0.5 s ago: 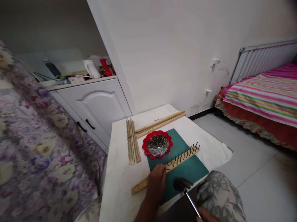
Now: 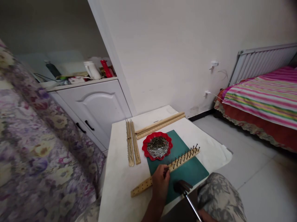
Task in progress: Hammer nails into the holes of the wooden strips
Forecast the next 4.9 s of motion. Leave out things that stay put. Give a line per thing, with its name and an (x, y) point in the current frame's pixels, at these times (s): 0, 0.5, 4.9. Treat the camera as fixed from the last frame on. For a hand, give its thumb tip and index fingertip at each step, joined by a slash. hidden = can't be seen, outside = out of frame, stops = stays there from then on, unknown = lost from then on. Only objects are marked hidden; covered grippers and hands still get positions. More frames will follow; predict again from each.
left hand: (168, 171)/(170, 170) (169, 171)/(171, 173) (161, 171)/(163, 174)

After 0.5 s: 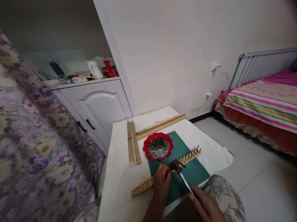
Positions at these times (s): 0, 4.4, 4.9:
left hand: (170, 171)/(172, 174) (162, 172)/(164, 175) (166, 169)/(166, 172)

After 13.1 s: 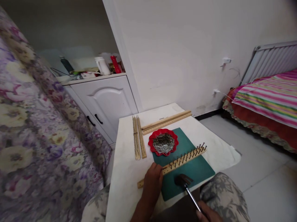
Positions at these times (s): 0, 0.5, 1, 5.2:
perforated wooden strip with nails: (173, 166) (172, 165) (172, 167) (177, 161)
left hand: (160, 171)/(164, 173) (165, 165)/(166, 167) (166, 166)/(167, 169) (171, 163)/(175, 163)

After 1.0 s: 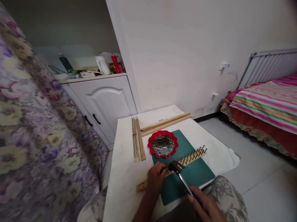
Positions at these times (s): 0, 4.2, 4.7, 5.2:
metal claw hammer: (182, 179) hidden hidden (187, 174)
perforated wooden strip with nails: (172, 169) (177, 163) stops
left hand: (166, 168)/(167, 172) (172, 165)/(175, 165) (172, 165)/(174, 167) (173, 166)/(175, 169)

